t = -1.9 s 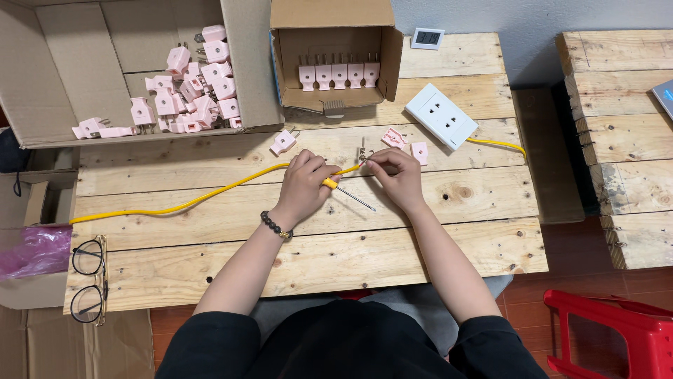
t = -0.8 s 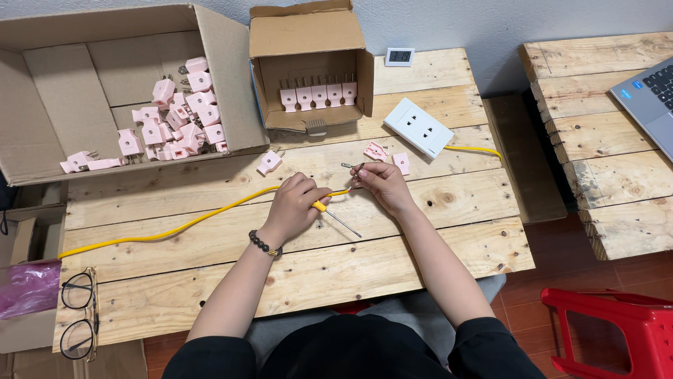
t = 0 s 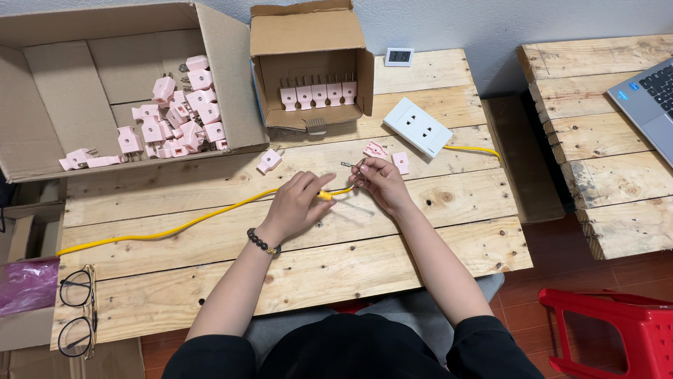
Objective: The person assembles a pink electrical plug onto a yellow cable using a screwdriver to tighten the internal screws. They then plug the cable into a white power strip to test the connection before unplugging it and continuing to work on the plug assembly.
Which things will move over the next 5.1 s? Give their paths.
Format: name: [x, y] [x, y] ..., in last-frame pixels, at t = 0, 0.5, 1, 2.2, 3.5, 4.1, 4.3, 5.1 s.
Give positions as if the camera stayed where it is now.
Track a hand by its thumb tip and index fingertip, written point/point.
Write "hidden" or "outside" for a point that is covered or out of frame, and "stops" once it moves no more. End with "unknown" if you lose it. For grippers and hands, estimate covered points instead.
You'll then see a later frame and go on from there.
yellow-handled screwdriver: [334, 199] [319, 177] [319, 177] [317, 182] [318, 205] [315, 212] [322, 220] [320, 215]
left hand: [331, 200]/[332, 180] [316, 182]/[316, 173] [313, 182]/[314, 174] [308, 177]/[312, 182] [322, 189]/[320, 187] [332, 194]/[338, 188] [335, 196]/[344, 188] [332, 191]/[333, 193]
right hand: [359, 164]/[356, 163] [363, 161]/[360, 158] [363, 163]/[360, 159] [358, 167]/[358, 163] [358, 168]/[356, 168] [351, 179]/[352, 166] [343, 192]/[342, 177] [388, 166]/[398, 148]

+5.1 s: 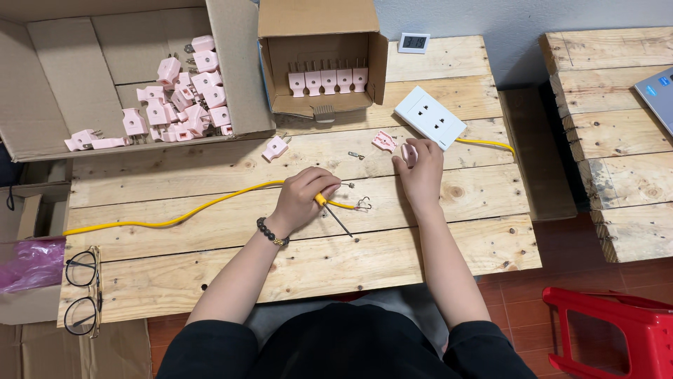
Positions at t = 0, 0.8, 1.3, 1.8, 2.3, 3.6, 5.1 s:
yellow-handled screwdriver: [325, 205] [324, 202] [330, 203] [327, 186] [337, 173] stops
pink plug housing half: [409, 155] [356, 178] [354, 183] [364, 172] [382, 156] stops
metal plug prong: [348, 184] [344, 181] [345, 184] [359, 169] [373, 154] stops
left hand: [337, 181]/[338, 183] [333, 177]/[338, 179] [333, 179]/[337, 181] [335, 184]/[331, 170] [332, 180]/[330, 169] [331, 180]/[333, 171] [331, 181]/[333, 164]
right hand: [396, 157]/[408, 139] [353, 188]/[345, 174] [348, 189]/[343, 179] [356, 175]/[352, 166] [370, 154]/[373, 142] [374, 157]/[377, 143] [377, 159]/[380, 144]

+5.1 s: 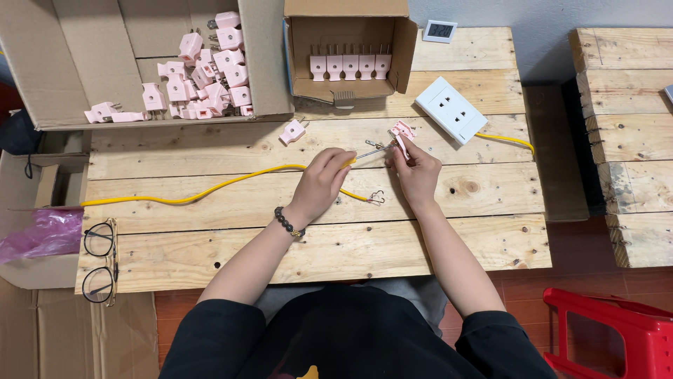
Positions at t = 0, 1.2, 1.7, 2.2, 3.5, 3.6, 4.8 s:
yellow-handled screwdriver: [356, 159] [355, 163] [355, 161] [355, 157] [348, 189] stops
pink plug housing half: [402, 145] [399, 146] [399, 146] [421, 140] [384, 159] [382, 160] [373, 171]
metal plug prong: [373, 144] [373, 144] [373, 144] [373, 144] [360, 165] stops
metal plug prong: [392, 137] [391, 137] [391, 137] [417, 129] [381, 148] [377, 150] [363, 164]
left hand: [350, 166]/[353, 150] [345, 166]/[344, 140] [347, 165]/[352, 144] [346, 162]/[353, 148] [350, 167]/[356, 163] [350, 167]/[354, 166] [354, 169]/[357, 169]
right hand: [396, 147]/[399, 132] [395, 147]/[398, 132] [394, 148]/[397, 132] [413, 136]/[416, 126] [387, 155]/[375, 158] [384, 155]/[372, 158] [365, 179]/[361, 168]

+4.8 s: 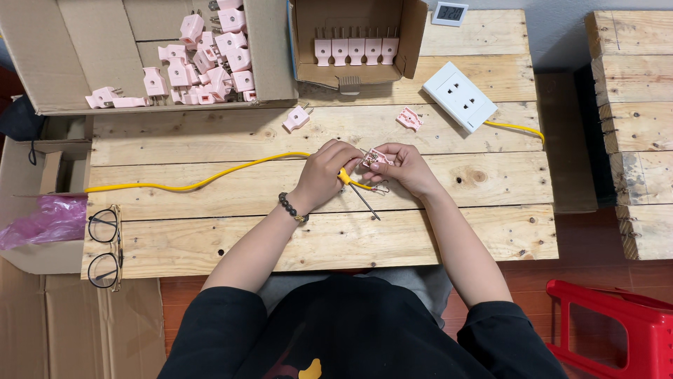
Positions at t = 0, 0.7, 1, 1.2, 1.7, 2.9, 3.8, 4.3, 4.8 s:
yellow-handled screwdriver: [350, 183] [352, 149] [359, 144] [364, 151] [364, 151] [359, 152] stops
pink plug housing half: [377, 160] [413, 126] [416, 126] [413, 126] [410, 126] [407, 134] stops
metal plug prong: [366, 158] [407, 124] [411, 123] [408, 123] [400, 125] [394, 128] stops
metal plug prong: [368, 153] [415, 118] [420, 120] [416, 119] [407, 121] [400, 125] stops
left hand: [358, 158]/[362, 157] [355, 155]/[347, 135] [355, 154]/[354, 142] [358, 158]/[359, 148] [357, 157]/[361, 149] [353, 153]/[355, 133] [354, 154]/[360, 140] [354, 154]/[356, 137] [353, 152]/[356, 136]
right hand: [370, 168]/[366, 157] [405, 126]/[405, 118] [408, 125]/[413, 116] [406, 126]/[413, 117] [401, 131]/[408, 121] [398, 136]/[403, 128] stops

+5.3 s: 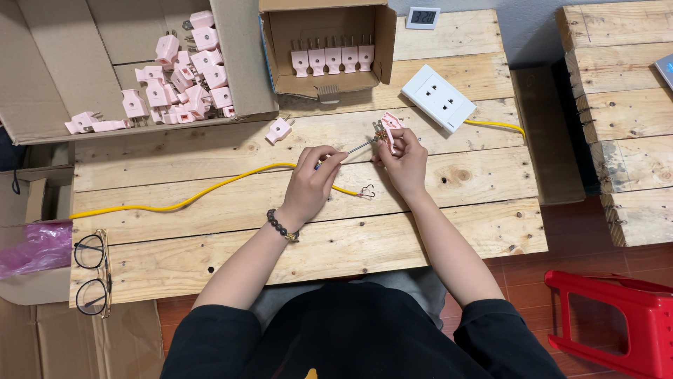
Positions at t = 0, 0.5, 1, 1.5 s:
pink plug housing half: [389, 139] [391, 134] [404, 123] [386, 135]
pink plug housing half: [390, 121] [390, 121] [390, 121] [371, 132]
metal plug prong: [376, 131] [381, 129] [400, 117] [379, 130]
metal plug prong: [382, 128] [387, 127] [408, 116] [387, 127]
right hand: [380, 141]/[383, 132] [383, 137]/[386, 130] [399, 124]/[402, 118] [380, 137]/[384, 131]

